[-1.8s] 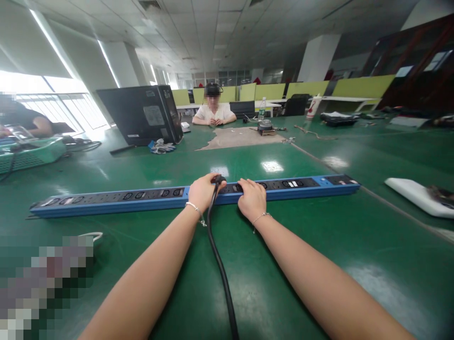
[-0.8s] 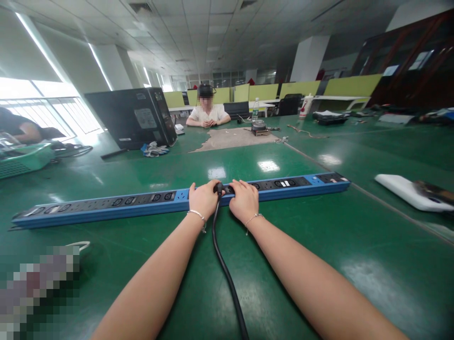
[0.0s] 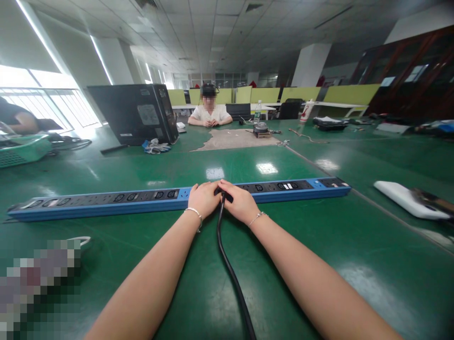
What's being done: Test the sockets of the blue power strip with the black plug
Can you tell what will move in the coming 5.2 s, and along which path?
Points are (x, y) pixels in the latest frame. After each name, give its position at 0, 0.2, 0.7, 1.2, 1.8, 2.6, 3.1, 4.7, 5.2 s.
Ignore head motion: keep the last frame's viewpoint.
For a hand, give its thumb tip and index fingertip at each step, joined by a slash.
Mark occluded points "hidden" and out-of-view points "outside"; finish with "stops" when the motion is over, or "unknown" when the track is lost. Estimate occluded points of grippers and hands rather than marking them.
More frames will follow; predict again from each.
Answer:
black plug with power cord: (221, 192) (222, 192) (222, 192) (222, 191) (223, 191) (272, 180) (270, 185) (313, 181) (313, 183)
left hand: (220, 192)/(222, 185) (220, 193)/(221, 186) (219, 195)/(220, 184) (219, 195)/(220, 184) (221, 197)/(220, 184) (229, 201)/(220, 183) stops
right hand: (222, 198)/(216, 185) (221, 196)/(216, 185) (218, 191)/(217, 183) (219, 191)/(217, 185) (219, 189)/(216, 183) (272, 181)/(268, 175) (270, 187)/(265, 180) (305, 178)/(302, 177) (308, 178)/(304, 177)

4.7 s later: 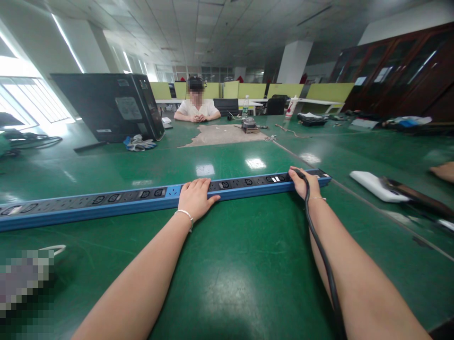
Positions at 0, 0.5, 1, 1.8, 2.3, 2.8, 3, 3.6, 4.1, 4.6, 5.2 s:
black plug with power cord: (298, 174) (299, 175) (308, 171) (310, 172) (303, 173) (297, 173) (297, 174) (304, 166) (264, 176) stops
right hand: (291, 171)/(288, 170) (294, 171)/(290, 170) (305, 169)/(302, 168) (303, 171)/(300, 169) unknown

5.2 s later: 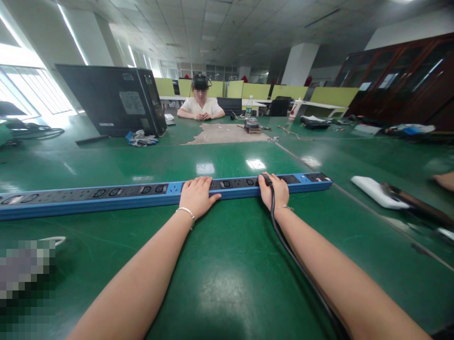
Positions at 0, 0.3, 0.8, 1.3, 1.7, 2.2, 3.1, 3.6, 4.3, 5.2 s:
black plug with power cord: (267, 179) (266, 180) (263, 172) (220, 178) (215, 178) (216, 181) (215, 185) (209, 174) (166, 180) (173, 187)
left hand: (220, 194)/(214, 179) (220, 194)/(213, 179) (220, 195)/(206, 179) (218, 193)/(206, 179) (210, 189)/(207, 181) (207, 185)/(206, 180) (215, 189)/(216, 178) (213, 177)/(212, 170) (170, 183)/(170, 177) (176, 190)/(176, 182)
right hand: (260, 177)/(262, 175) (260, 178)/(262, 175) (263, 169)/(259, 169) (216, 172)/(216, 175) (209, 175)/(212, 176) (210, 179)/(215, 177) (221, 195)/(216, 177) (220, 197)/(217, 177) (221, 197)/(216, 180) (218, 197)/(215, 181)

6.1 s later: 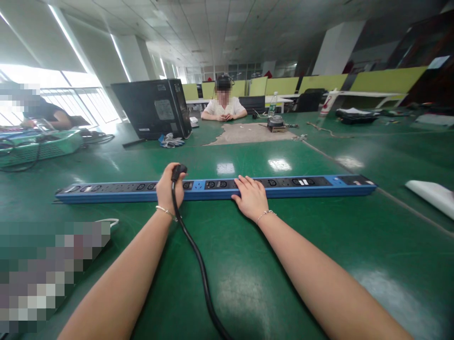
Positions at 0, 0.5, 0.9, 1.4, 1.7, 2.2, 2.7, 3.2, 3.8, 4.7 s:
black plug with power cord: (179, 171) (159, 179) (158, 181) (160, 184) (161, 184) (152, 178) (194, 179) (198, 182) (197, 184) (215, 188)
left hand: (183, 175)/(180, 167) (162, 182)/(161, 176) (161, 184)/(161, 177) (164, 187)/(164, 179) (164, 187)/(163, 179) (156, 181)/(153, 173) (197, 182)/(196, 174) (200, 184)/(200, 177) (201, 187)/(199, 179) (213, 189)/(216, 181)

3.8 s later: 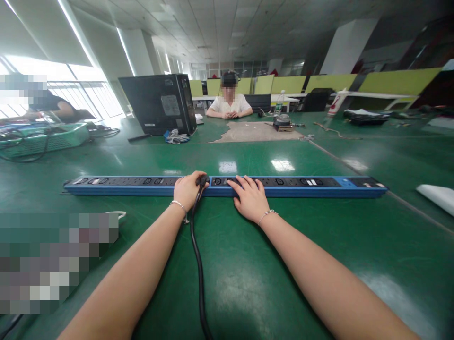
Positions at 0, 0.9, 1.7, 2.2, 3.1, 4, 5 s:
black plug with power cord: (203, 180) (222, 185) (256, 175) (243, 177) (240, 181) (242, 179) (297, 176)
left hand: (207, 184)/(205, 176) (220, 186)/(222, 179) (223, 193)/(222, 180) stops
right hand: (236, 197)/(229, 182) (229, 197)/(224, 179) (261, 172)/(258, 168) (244, 176)/(242, 170) (241, 183)/(241, 173) (240, 181)/(239, 173) (301, 174)/(299, 169)

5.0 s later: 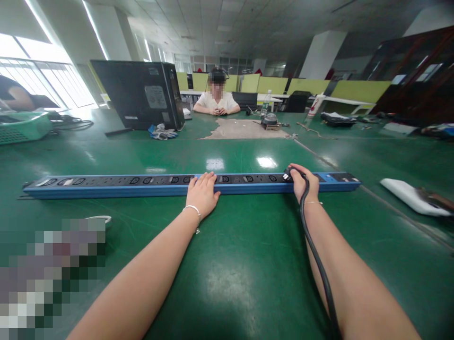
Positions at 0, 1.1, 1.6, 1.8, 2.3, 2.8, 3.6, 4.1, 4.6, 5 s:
black plug with power cord: (289, 173) (296, 171) (322, 174) (322, 174) (320, 175) (343, 172) (330, 175) (341, 170) (321, 174) (319, 174)
right hand: (293, 171)/(290, 166) (300, 172)/(299, 164) (325, 175)/(326, 168) (325, 174)/(325, 168) (320, 177)/(319, 171) (350, 171)/(352, 164) (333, 176)/(331, 170) (342, 173)/(342, 167) (324, 173)/(323, 168) (321, 174)/(320, 170)

